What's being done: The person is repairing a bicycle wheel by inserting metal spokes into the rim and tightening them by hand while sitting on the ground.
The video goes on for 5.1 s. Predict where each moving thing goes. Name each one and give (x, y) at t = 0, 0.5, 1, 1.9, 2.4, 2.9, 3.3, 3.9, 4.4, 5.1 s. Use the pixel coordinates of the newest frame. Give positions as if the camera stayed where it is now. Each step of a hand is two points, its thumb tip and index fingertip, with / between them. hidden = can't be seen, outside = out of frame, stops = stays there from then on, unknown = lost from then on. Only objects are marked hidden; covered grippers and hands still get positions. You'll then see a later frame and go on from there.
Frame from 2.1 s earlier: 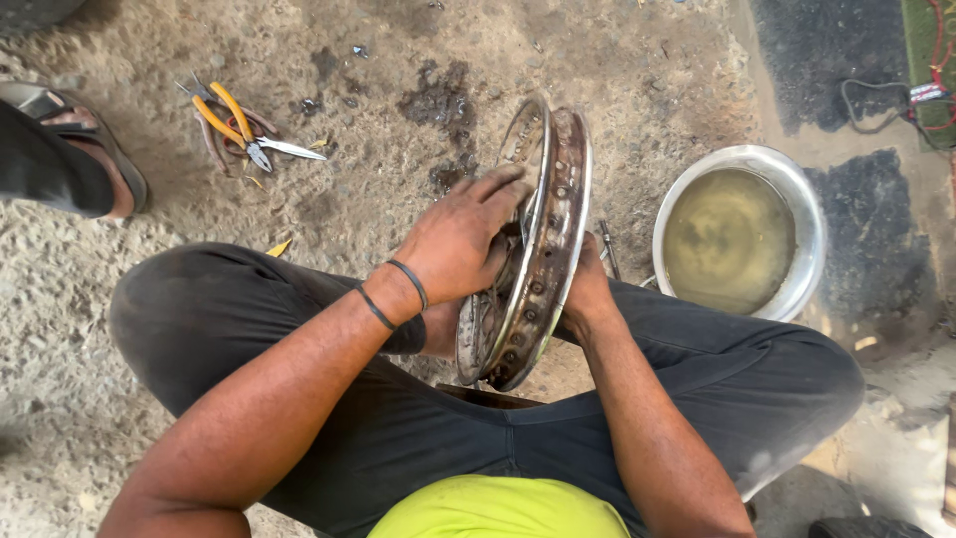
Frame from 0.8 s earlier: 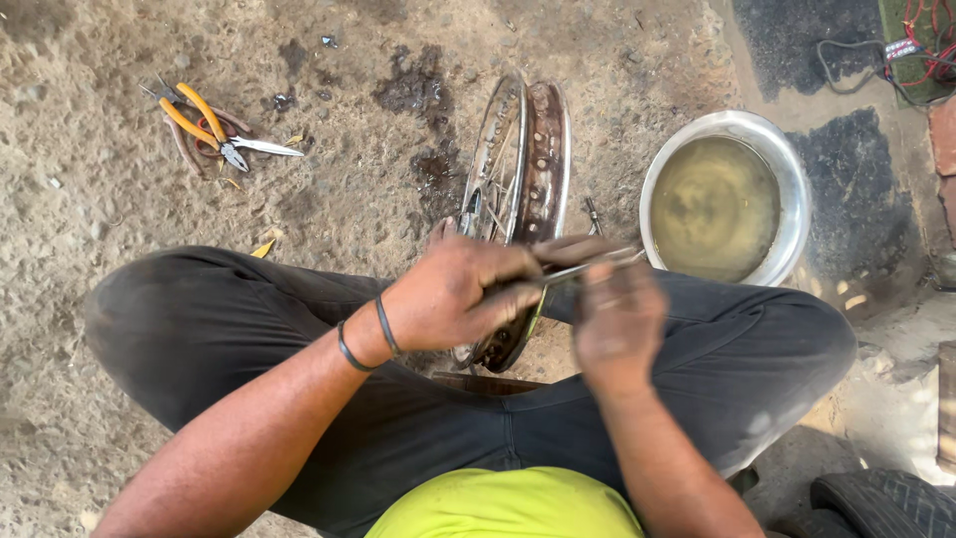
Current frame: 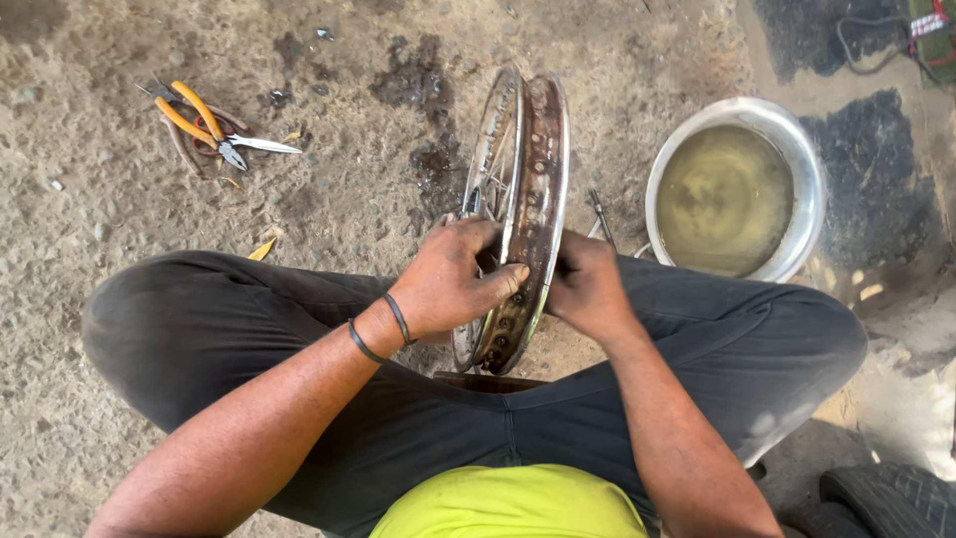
rusty spoked wheel rim: (517, 221) (517, 221) (516, 221) (514, 222) (513, 220) (511, 236) (502, 236) stops
small silver wrench: hidden hidden hidden hidden (516, 366) (557, 324) (548, 338) stops
left hand: (521, 273)/(507, 255) (526, 274)/(521, 264) (528, 246)/(499, 216) (484, 240)/(504, 205) (494, 258)/(520, 245) (495, 177)/(507, 165) (498, 166)/(487, 167) (494, 182)/(498, 176) (497, 164)/(481, 174) (496, 170)/(487, 172)
right hand: (537, 265)/(534, 253) (545, 302)/(534, 285) (530, 228)/(529, 211) (541, 236)/(539, 219) (494, 376)/(500, 362) (513, 313)/(512, 310) (502, 332)/(499, 327) stops

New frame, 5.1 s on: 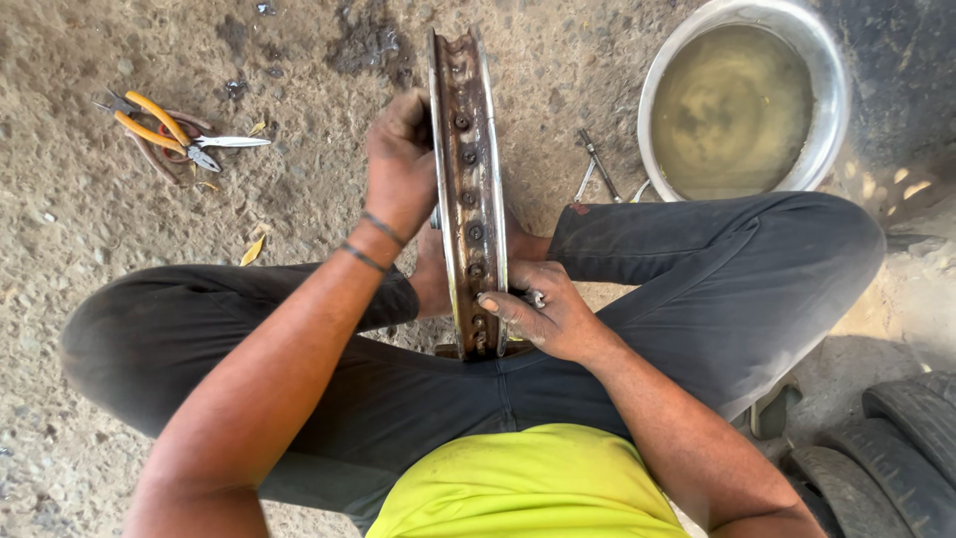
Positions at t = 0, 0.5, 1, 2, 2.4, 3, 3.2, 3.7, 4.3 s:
left hand: (457, 125)/(446, 129) (453, 116)/(440, 133) (463, 128)/(455, 134) (455, 116)/(438, 133) (458, 125)/(443, 136) (458, 130)/(446, 133) (452, 120)/(438, 137) (458, 136)/(454, 134) (441, 122)/(436, 99)

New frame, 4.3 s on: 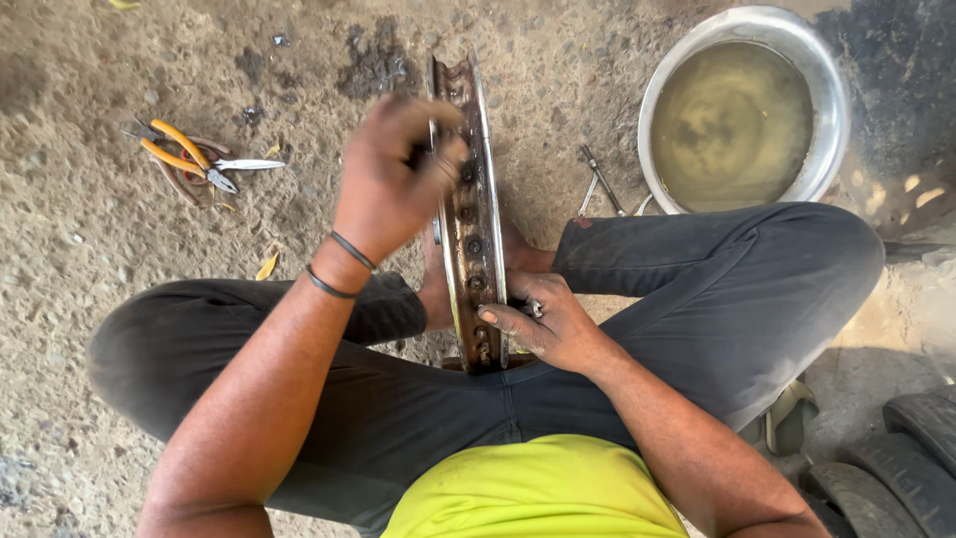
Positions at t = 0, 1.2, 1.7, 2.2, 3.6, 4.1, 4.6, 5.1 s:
small silver wrench: (533, 309) (536, 301) (536, 302) (539, 301) hidden (688, 139) (664, 105) (539, 135)
left hand: (443, 142)/(438, 121) (460, 141)/(448, 132) (459, 144)/(445, 137) (464, 141)/(446, 138) (455, 162)/(417, 102) (450, 150)/(447, 156) (461, 155)/(469, 171) (461, 147)/(464, 174)
right hand: (485, 316)/(485, 303) (488, 308)/(489, 298) (489, 310)/(491, 302) (489, 309)/(491, 301) (692, 113)/(700, 107) (678, 148)/(678, 144) (661, 120)/(660, 107) (542, 131)/(544, 91)

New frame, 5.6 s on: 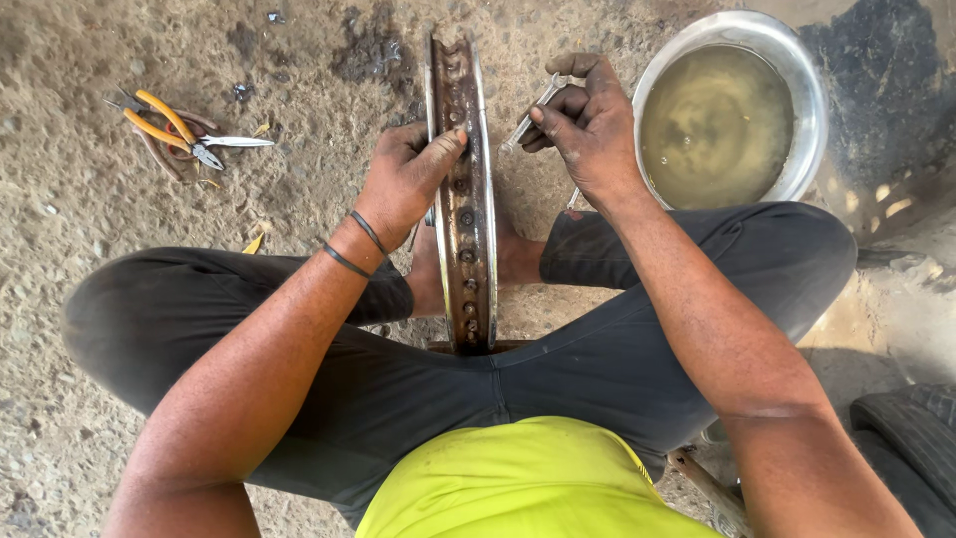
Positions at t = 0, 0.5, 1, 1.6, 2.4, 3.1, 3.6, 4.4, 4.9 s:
small silver wrench: (533, 112) (525, 125) (525, 125) (507, 146) hidden hidden hidden hidden hidden
left hand: (462, 135)/(458, 165) (464, 144)/(461, 171) (461, 147)/(453, 177) (469, 141)/(470, 159) (494, 119)/(502, 131) (497, 123)/(507, 143) (489, 111)/(502, 114) (505, 104)/(513, 116) (494, 104)/(503, 123)
right hand: (535, 109)/(552, 67) (526, 119)/(538, 73) (526, 125)/(536, 70) (517, 162)/(505, 148) (522, 160)/(517, 149) (541, 138)/(535, 128) (538, 4)/(526, 17) (561, 105)/(560, 94) (527, 53)/(514, 50)

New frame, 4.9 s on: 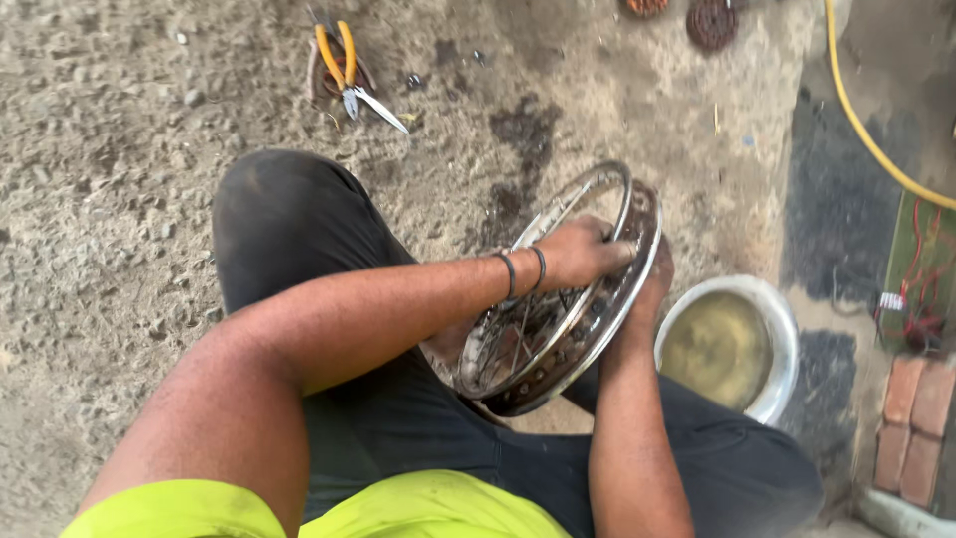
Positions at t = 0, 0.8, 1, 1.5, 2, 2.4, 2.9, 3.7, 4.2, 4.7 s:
small silver wrench: hidden hidden hidden hidden hidden hidden hidden hidden (692, 314) (631, 296)
thin metal spoke: hidden hidden hidden hidden hidden hidden (576, 228) (598, 169) hidden hidden
left hand: (627, 250)/(614, 263) (629, 247)/(618, 262) (626, 247)/(616, 264) (626, 249)/(621, 263) (614, 250)/(603, 189) (622, 216)/(604, 197) (580, 226)/(552, 234) (576, 198)/(567, 204) (567, 201)/(573, 203) (565, 272)/(577, 262)
right hand: (651, 229)/(641, 219) (614, 306)/(617, 294) (608, 307)/(615, 291) (636, 288)/(648, 285) (627, 245)/(609, 236) (616, 244)/(600, 236) (608, 241)/(585, 240) (689, 282)/(676, 279) (709, 301)/(694, 299) (647, 276)/(631, 273)

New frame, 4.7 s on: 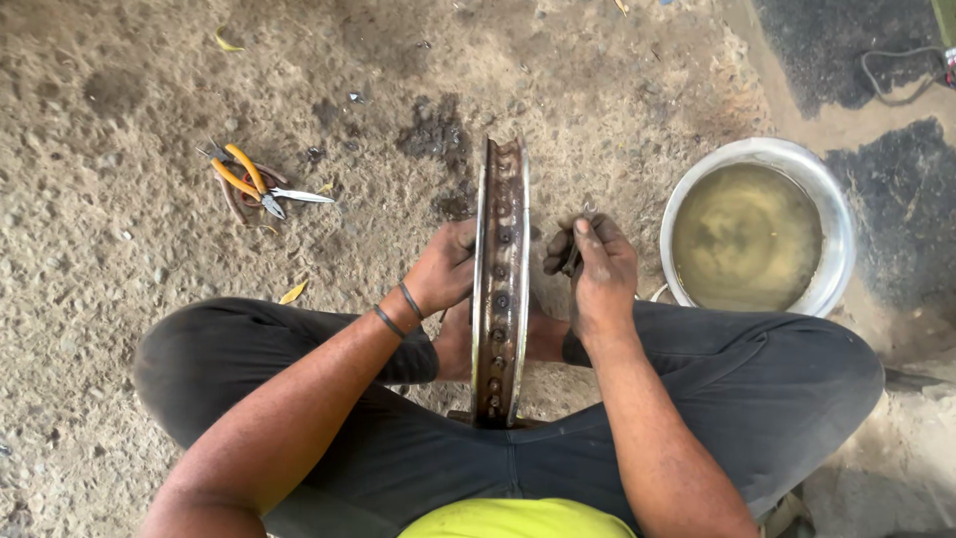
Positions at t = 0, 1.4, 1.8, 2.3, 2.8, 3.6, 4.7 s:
left hand: (505, 256)/(512, 241) (500, 245)/(496, 225) (505, 249)/(502, 231) (509, 243)/(506, 232) (514, 239)/(513, 218) stops
right hand: (579, 221)/(565, 225) (535, 228)/(528, 241) (536, 228)/(534, 241) (538, 235)/(518, 227) stops

